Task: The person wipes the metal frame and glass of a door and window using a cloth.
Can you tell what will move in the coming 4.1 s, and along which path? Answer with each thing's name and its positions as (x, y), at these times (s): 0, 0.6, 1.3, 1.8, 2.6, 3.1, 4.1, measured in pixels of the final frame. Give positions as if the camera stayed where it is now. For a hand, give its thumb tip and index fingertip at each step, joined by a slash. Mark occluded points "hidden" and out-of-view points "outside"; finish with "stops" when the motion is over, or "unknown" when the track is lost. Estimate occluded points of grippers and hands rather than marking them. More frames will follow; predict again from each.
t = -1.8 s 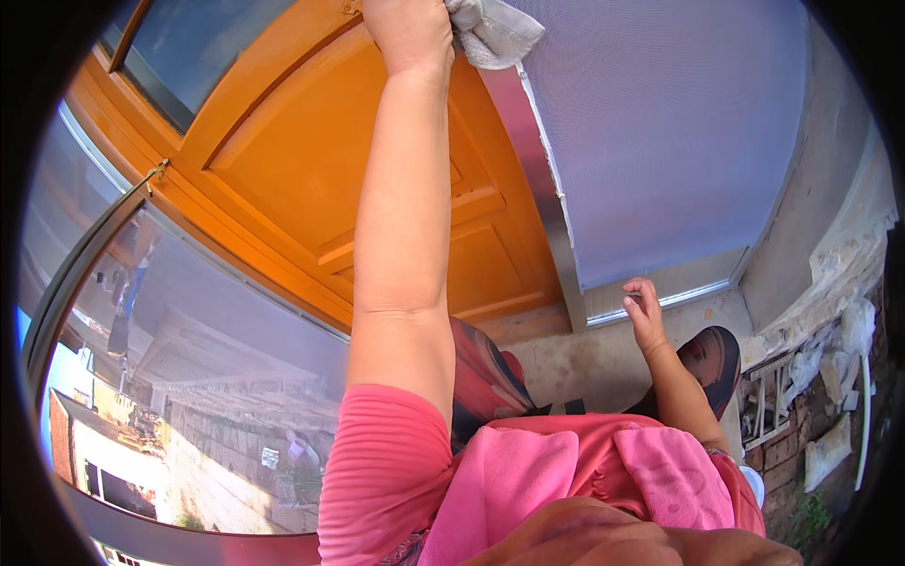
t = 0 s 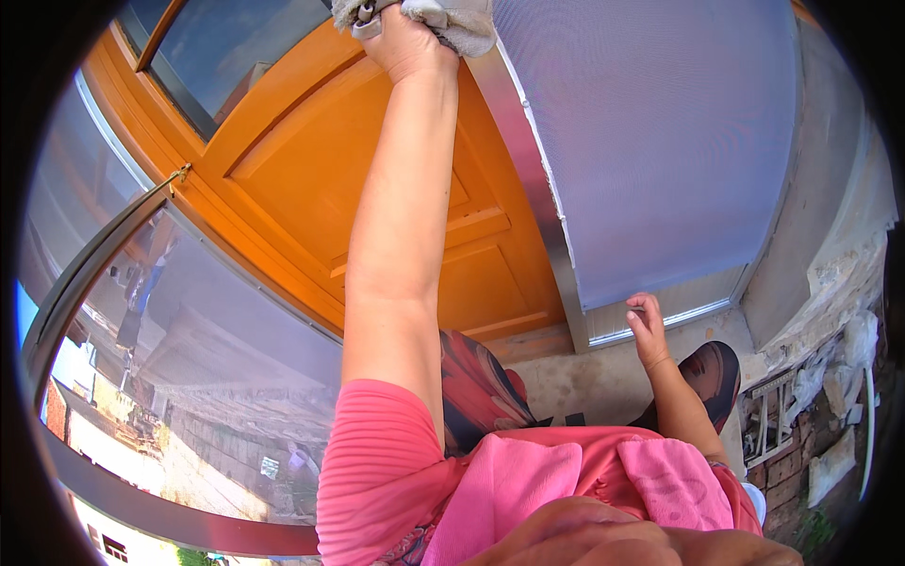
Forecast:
grey cleaning cloth: (424, 20) (382, 25) (420, 128) (402, 129) (391, 133) (397, 153) (675, 271)
left hand: outside (352, 5)/outside (396, 118)/(400, 96) (387, 119)/(391, 96) (363, 140)/(374, 112) (380, 157)/(377, 134) (645, 314)/(675, 249)
right hand: (628, 316)/(631, 304) (610, 319)/(613, 304) outside outside (428, 20)/(440, 13) (578, 337)/(572, 329) (673, 268)/(647, 250)

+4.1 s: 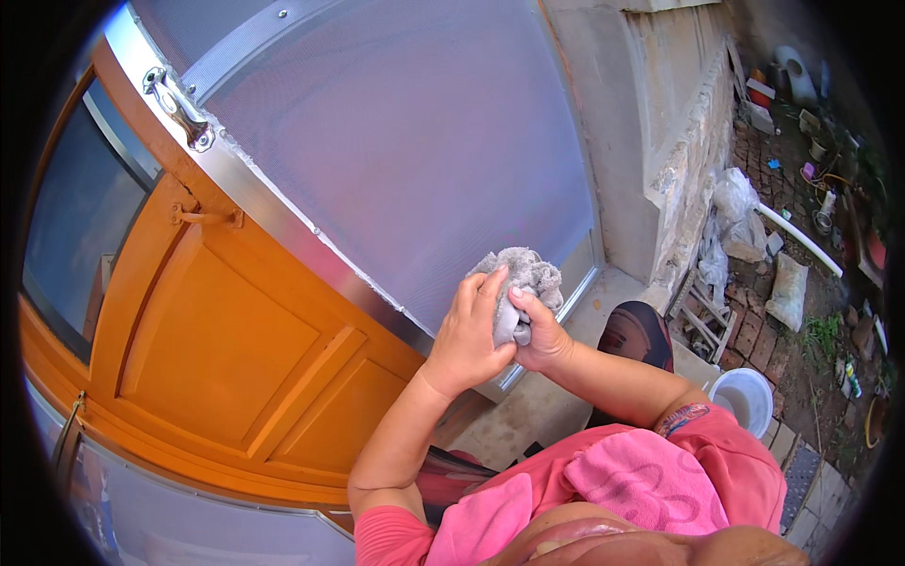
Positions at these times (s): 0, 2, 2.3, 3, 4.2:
grey cleaning cloth: (518, 287) (554, 325) (545, 330) (551, 324) (609, 272)
right hand: (515, 287)/(485, 287) (568, 300)/(541, 299) (560, 304)/(531, 303) (562, 299)/(539, 299) (626, 245)/(605, 242)

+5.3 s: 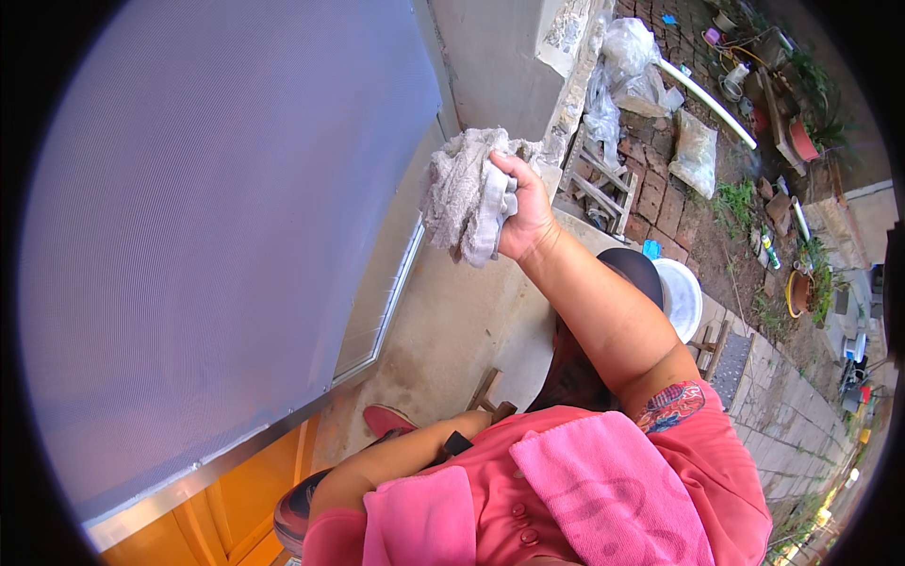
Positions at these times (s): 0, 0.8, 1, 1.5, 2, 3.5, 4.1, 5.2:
grey cleaning cloth: (470, 194) (526, 179) (568, 181) (583, 201) (552, 175) (535, 313) (651, 303) hidden
left hand: (507, 426)/(502, 434) (501, 429)/(493, 421) (501, 421)/(495, 408) (504, 392)/(484, 376) (507, 413)/(490, 404) (501, 405)/(487, 399) unknown
right hand: (486, 150)/(444, 152) (563, 145)/(517, 137) (611, 145)/(568, 128) (628, 163)/(595, 149) (593, 136)/(556, 130) (548, 288)/(511, 297) (676, 273)/(626, 274) unknown

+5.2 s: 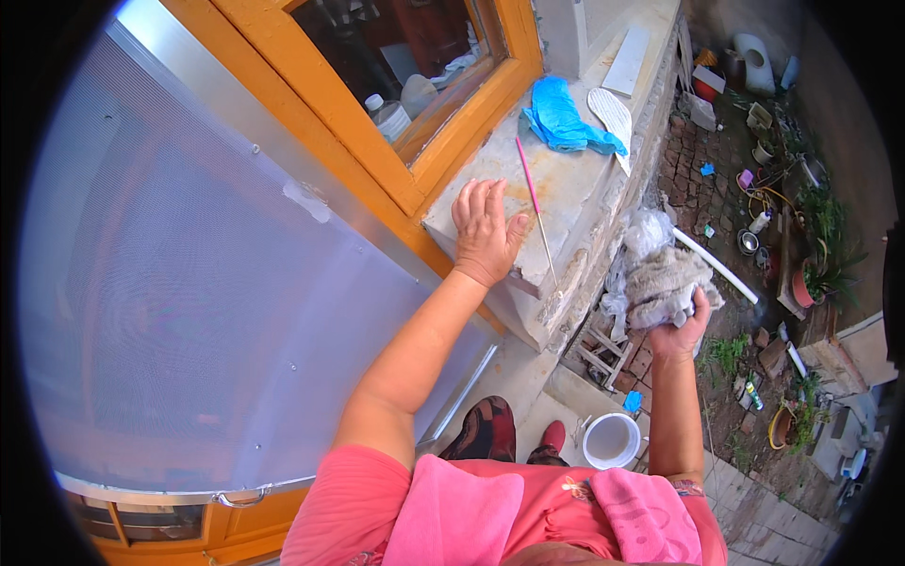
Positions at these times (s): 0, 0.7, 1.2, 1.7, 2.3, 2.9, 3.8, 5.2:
grey cleaning cloth: (667, 287) (382, 79) (556, 32) (461, 66) (374, 18) (370, 21) (359, 41) (503, 22)
left hand: (527, 216)/(503, 180) (534, 239)/(518, 199) (565, 218)/(554, 194) (523, 226)/(512, 203) (520, 236)/(509, 208) (522, 233)/(514, 204) (521, 235)/(510, 206) (534, 230)/(522, 200)
right hand: (700, 288)/(677, 261) (367, 106)/(367, 54) (530, 20)/(542, 14) (437, 69)/(448, 54) (367, 23)/outside (362, 34)/outside (352, 42)/(346, 1) (490, 18)/(520, 2)

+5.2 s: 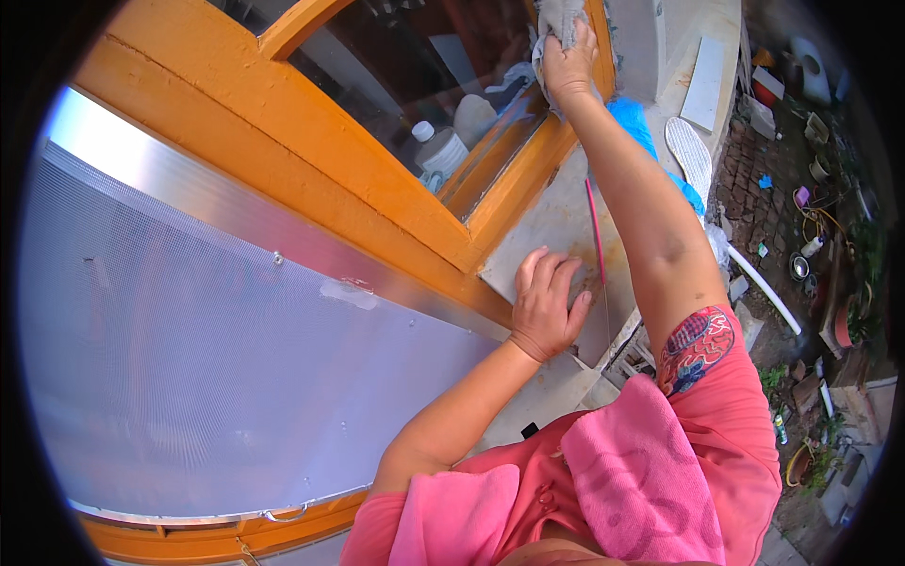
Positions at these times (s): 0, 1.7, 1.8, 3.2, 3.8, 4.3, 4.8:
grey cleaning cloth: (557, 35) (536, 126) (533, 132) (363, 103) (328, 23) outside (282, 17)
left hand: (586, 295)/(577, 262) (580, 282)/(548, 240) (577, 281)/(542, 237) (105, 250)/(60, 198) unknown
right hand: (542, 31)/(576, 11) (557, 51)/(523, 46) (552, 67)/(523, 56) (381, 138)/(366, 59) (359, 35)/outside outside (294, 25)/outside

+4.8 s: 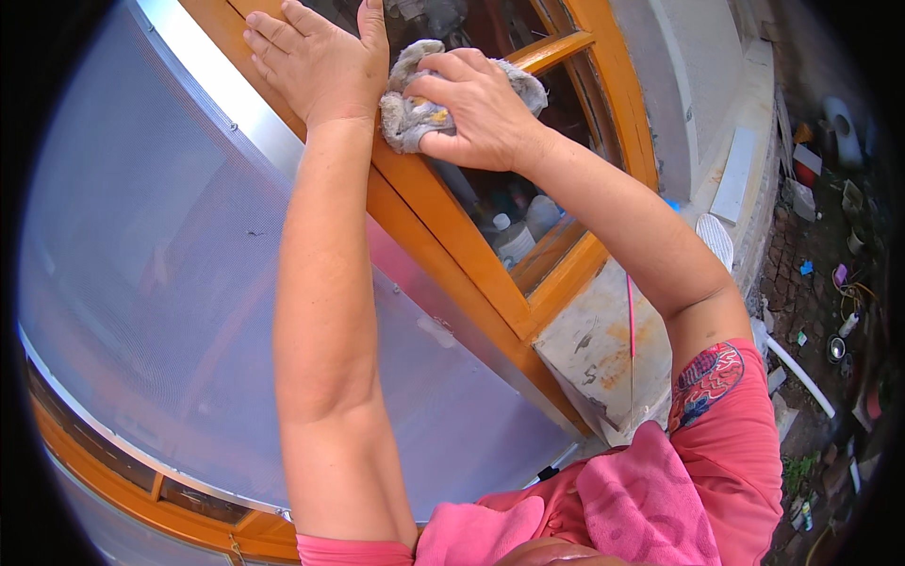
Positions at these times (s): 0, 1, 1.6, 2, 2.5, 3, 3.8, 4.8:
grey cleaning cloth: (427, 99) (552, 14) outside outside outside outside (438, 44) (518, 54)
left hand: (369, 0)/(275, 3) outside outside outside outside/(282, 1) outside outside unknown
right hand: (436, 109)/(431, 67) (525, 12)/outside outside (345, 29)/outside outside outside (403, 80)/(376, 42) (503, 47)/(506, 22)

